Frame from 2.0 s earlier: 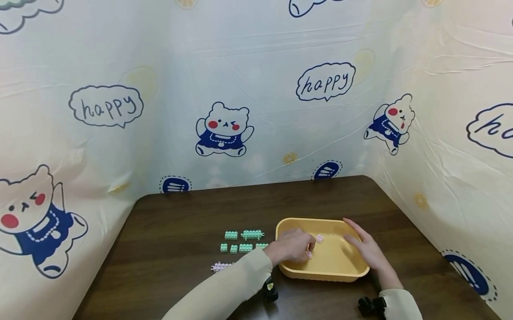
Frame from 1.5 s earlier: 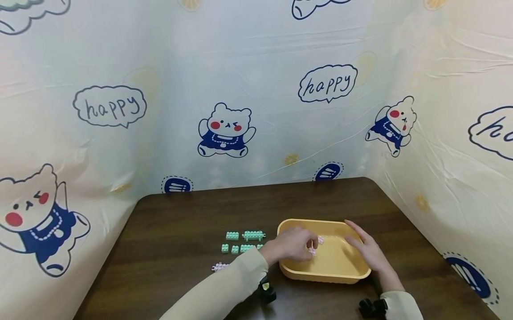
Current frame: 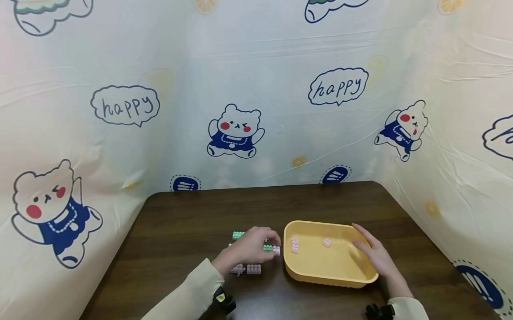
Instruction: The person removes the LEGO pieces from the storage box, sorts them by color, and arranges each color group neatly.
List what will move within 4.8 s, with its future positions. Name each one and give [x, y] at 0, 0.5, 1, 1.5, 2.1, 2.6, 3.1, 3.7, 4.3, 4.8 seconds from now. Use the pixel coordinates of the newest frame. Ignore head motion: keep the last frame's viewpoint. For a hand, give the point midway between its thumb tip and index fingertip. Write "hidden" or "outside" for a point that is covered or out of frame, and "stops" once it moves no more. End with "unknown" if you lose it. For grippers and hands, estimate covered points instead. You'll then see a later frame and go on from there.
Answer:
small pink square LEGO brick: [277, 251] [266, 258] [268, 265] stops
left hand: [271, 251] [261, 259] [262, 266] [262, 269] [262, 269] [269, 253] [288, 242] [289, 248] stops

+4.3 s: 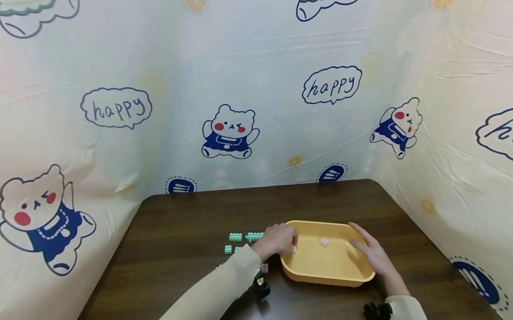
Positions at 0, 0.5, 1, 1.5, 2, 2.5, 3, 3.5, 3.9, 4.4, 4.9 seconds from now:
small pink square LEGO brick: [294, 249] [294, 250] [293, 250] [294, 246] [291, 245] [274, 251] [266, 258] [267, 263] [272, 264] stops
left hand: [285, 250] [285, 251] [285, 250] [286, 247] [285, 247] [267, 251] [259, 260] [259, 265] [265, 266] stops

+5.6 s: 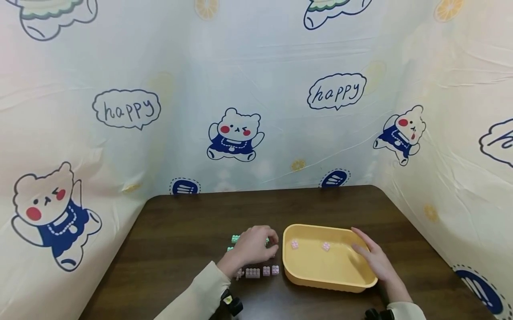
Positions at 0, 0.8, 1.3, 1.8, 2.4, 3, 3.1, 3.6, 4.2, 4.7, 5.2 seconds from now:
small pink square LEGO brick: [295, 244] hidden hidden hidden hidden [297, 246] [297, 247] [296, 247] [288, 240] [268, 248] [239, 271]
left hand: [272, 248] [291, 238] [289, 242] [289, 246] [291, 245] [289, 248] [289, 248] [290, 248] [283, 243] [262, 251] [233, 275]

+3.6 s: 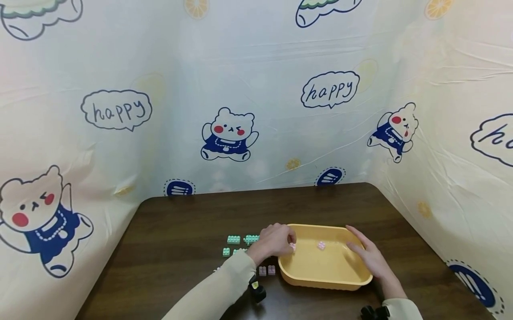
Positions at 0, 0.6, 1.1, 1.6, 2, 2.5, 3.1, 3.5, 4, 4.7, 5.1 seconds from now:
small pink square LEGO brick: [292, 246] [284, 240] [263, 249] [234, 273] [226, 290] [224, 293] [224, 292] [223, 293] [223, 295] hidden hidden
left hand: [285, 248] [278, 243] [257, 251] [228, 276] [219, 292] [217, 296] [217, 296] [216, 297] [230, 268] [286, 243] [302, 244]

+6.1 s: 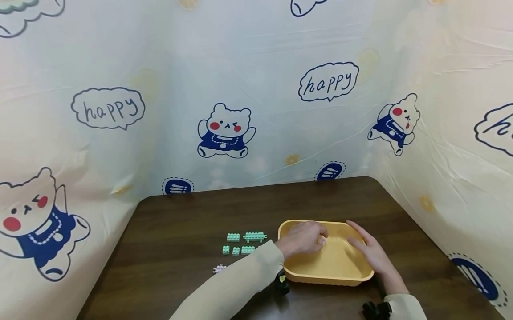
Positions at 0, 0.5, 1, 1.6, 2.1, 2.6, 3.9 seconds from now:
small pink square LEGO brick: [322, 241] [323, 240] [323, 243] [322, 244] [323, 241] [289, 239] hidden
left hand: [319, 241] [318, 242] [315, 245] [315, 246] [318, 245] [284, 242] unknown

